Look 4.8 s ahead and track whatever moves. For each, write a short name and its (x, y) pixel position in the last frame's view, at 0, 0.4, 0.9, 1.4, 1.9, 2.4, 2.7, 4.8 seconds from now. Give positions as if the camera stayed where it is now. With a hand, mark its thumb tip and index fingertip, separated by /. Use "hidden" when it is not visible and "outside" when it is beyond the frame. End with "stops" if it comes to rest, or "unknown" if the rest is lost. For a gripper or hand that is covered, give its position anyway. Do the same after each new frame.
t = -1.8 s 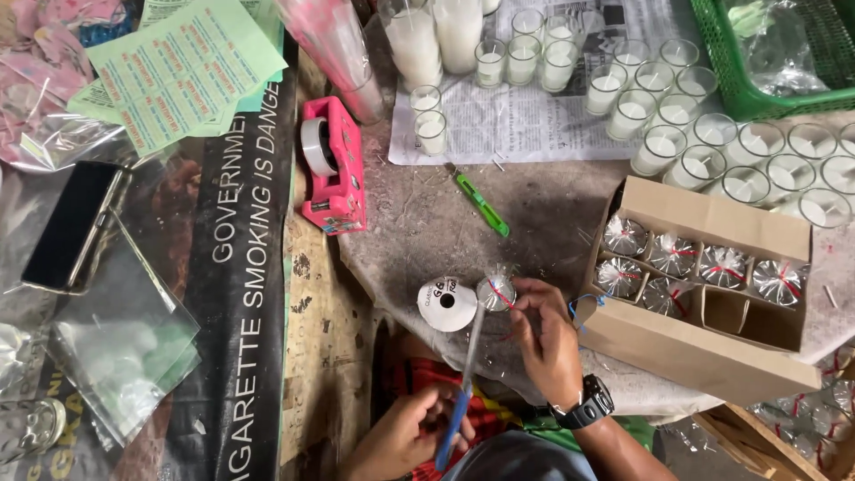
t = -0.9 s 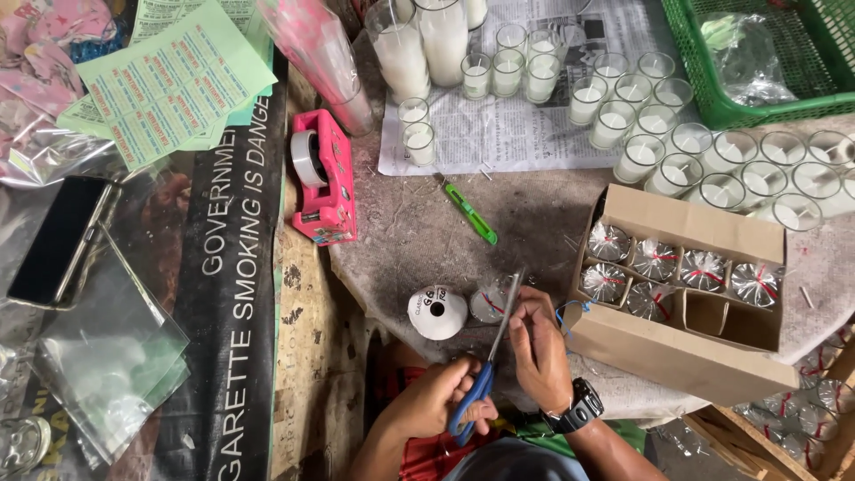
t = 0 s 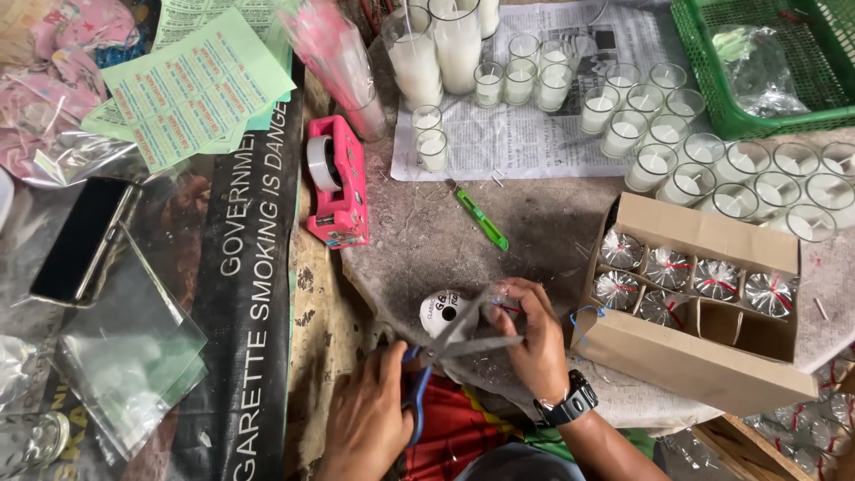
blue-handled scissors: (430, 354) (441, 326) (452, 314) (442, 312) (400, 294) (408, 290) stops
wrapped glass candle with red ribbon: (496, 309) (497, 306) (500, 308) (500, 308) (510, 343) (762, 308) (740, 316) hidden
left hand: (404, 404)/(398, 344) (415, 375)/(412, 315) (411, 351)/(422, 302) (407, 352)/(414, 315) (393, 328)/(388, 303) (456, 310)/(440, 282) (463, 334)/(456, 305) unknown
right hand: (496, 309)/(500, 293) (502, 307)/(492, 293) (503, 304)/(496, 294) (498, 301)/(490, 292) (490, 352)/(502, 327) (755, 326)/(783, 281) (732, 339)/(743, 296) (712, 333)/(688, 320)

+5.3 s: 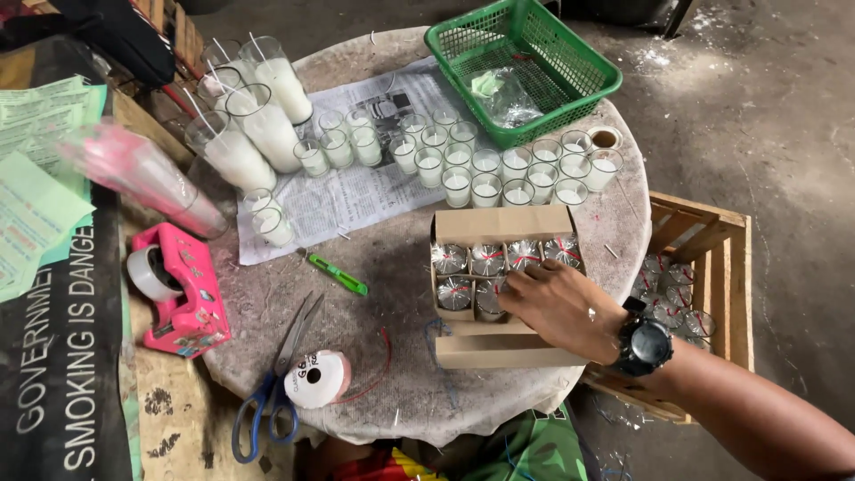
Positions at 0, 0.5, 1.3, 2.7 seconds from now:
right hand: (515, 300)/(509, 298) (459, 434)/(459, 433) outside outside

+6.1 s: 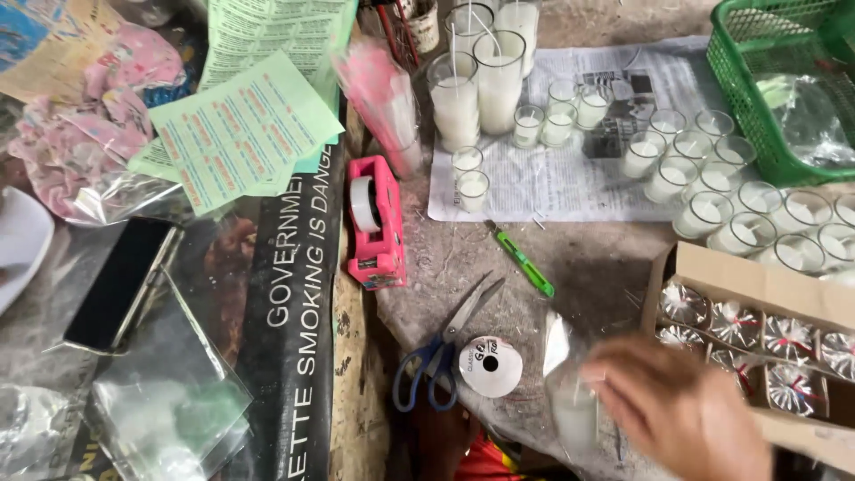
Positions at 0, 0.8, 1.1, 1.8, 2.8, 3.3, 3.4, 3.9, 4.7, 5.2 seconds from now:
small white candle in glass: (577, 412) (575, 376) (575, 376) (575, 376) (565, 420) (563, 420) (565, 423) (568, 423) (562, 416) (565, 413)
thin white string: hidden hidden hidden (444, 408) (496, 399) (495, 403) (496, 403) (497, 404) (498, 405) (509, 403)
right hand: (598, 378)/(593, 363) (588, 443)/(570, 420) (568, 449)/(597, 384) (553, 416)/(563, 360) (559, 442)/(562, 382) (560, 444)/(556, 388) (561, 437)/(555, 395) (569, 420)/(557, 410) (580, 420)/(561, 388) (565, 424)/(559, 386)

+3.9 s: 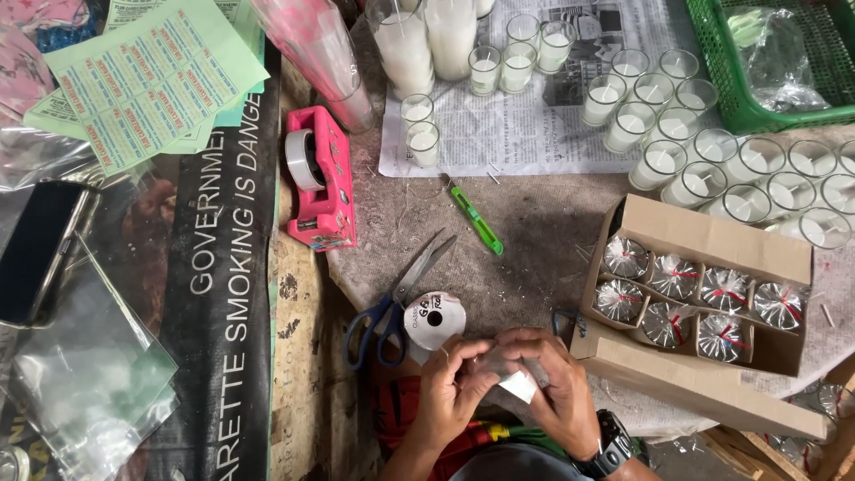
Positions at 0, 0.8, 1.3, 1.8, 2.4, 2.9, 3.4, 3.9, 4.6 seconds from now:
small white candle in glass: (508, 367) (506, 361) (508, 358) (505, 361) (505, 364) (495, 364) (495, 364) (484, 397) (491, 403)
thin white string: (444, 352) (447, 353) (459, 350) (472, 342) (490, 330) (493, 345) (493, 348) (470, 373) (490, 361)
left hand: (494, 369)/(490, 348) (496, 358)/(491, 359) (504, 357)/(494, 366) (500, 361)/(496, 355) (489, 363)/(492, 357) (487, 357)/(486, 354) (485, 357)/(492, 354) (459, 363)/(458, 370) (484, 364)/(468, 367)
right hand: (513, 365)/(503, 355) (526, 363)/(511, 335) (513, 368)/(507, 332) (519, 362)/(508, 343) (511, 364)/(505, 347) (509, 363)/(501, 342) (504, 356)/(494, 335) (496, 400)/(489, 387) (498, 375)/(484, 374)

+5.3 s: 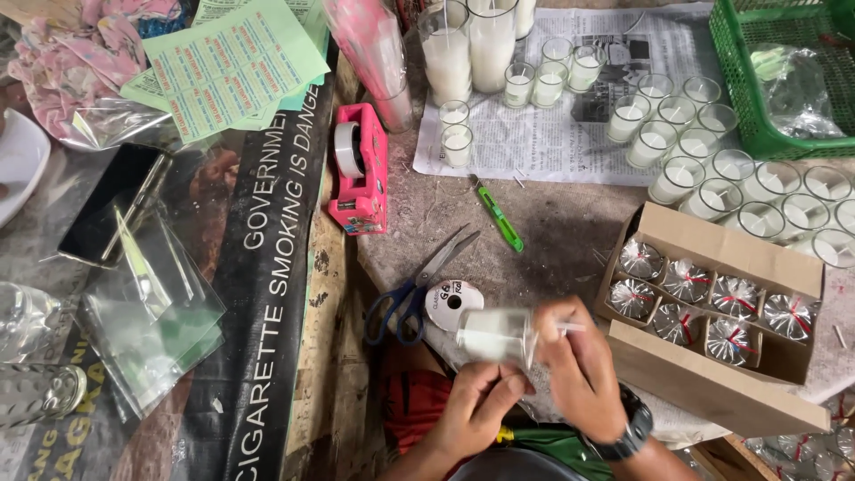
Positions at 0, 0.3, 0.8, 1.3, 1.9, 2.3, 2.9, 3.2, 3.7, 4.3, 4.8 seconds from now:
small white candle in glass: (496, 335) (509, 366) (531, 296) (505, 318) (501, 345) (495, 339) (488, 328) (488, 324) (492, 329) (496, 333) (500, 336)
thin white string: (513, 329) (516, 327) (520, 324) hidden hidden hidden hidden (483, 356) (484, 337) hidden hidden
left hand: (506, 372)/(517, 379) (510, 332)/(491, 335) (533, 356)/(530, 352) (518, 383)/(520, 396) (493, 356)/(499, 386) (468, 363)/(467, 389) (486, 361)/(482, 383) (450, 372)/(458, 363) (491, 339)/(493, 336) (499, 325)/(499, 329) (499, 333)/(497, 334)
right hand: (551, 327)/(537, 339) (557, 355)/(548, 362) (587, 297)/(584, 300) (561, 317)/(549, 319) (534, 344)/(522, 334) (516, 331)/(517, 331) (517, 347)/(498, 335) (506, 333)/(499, 332) (503, 339)/(497, 335) (516, 334)/(510, 334) (514, 330)/(511, 331)

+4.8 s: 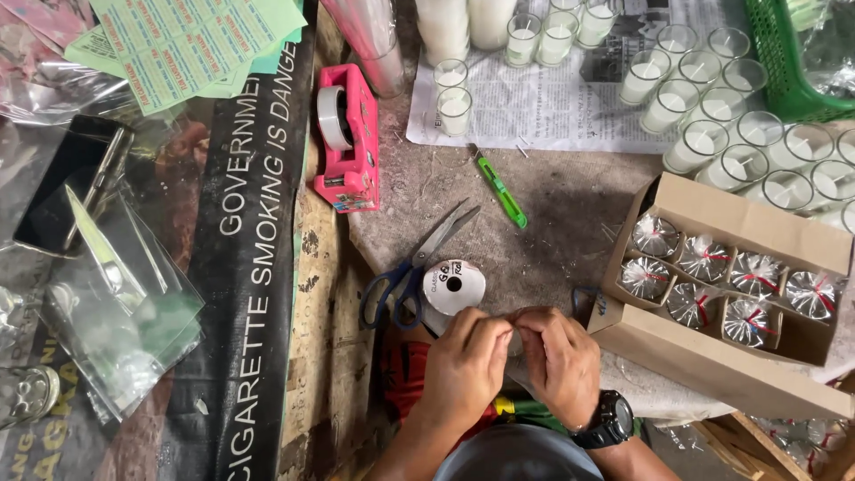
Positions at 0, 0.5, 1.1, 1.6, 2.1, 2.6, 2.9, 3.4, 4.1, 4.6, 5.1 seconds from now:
blue-handled scissors: (418, 259) (418, 259) (418, 259) (418, 259) (418, 259) (418, 259) (418, 259) (418, 259) (418, 259) (420, 263) (433, 331)
thin white string: hidden (515, 333) (516, 347) (521, 367) (513, 358) (525, 343) (526, 341) (522, 355) (517, 349) (497, 339) (493, 338)
left hand: (509, 331)/(506, 332) (505, 332)/(501, 339) (503, 314)/(482, 329) (485, 323)/(489, 322) (502, 330)/(501, 333) (510, 338)/(509, 339) (520, 341)/(516, 336) (512, 342)/(508, 351) (486, 323)/(468, 331) (401, 302)/(390, 270) (467, 383)/(455, 333)
right hand: (524, 326)/(520, 327) (529, 353)/(525, 345) (532, 393)/(529, 403) (562, 389)/(554, 376) (524, 355)/(523, 352) (532, 345)/(529, 342) (539, 349)/(536, 342) (522, 365)/(528, 352) (546, 371)/(549, 375) (535, 368)/(545, 372) (552, 363)/(554, 368)

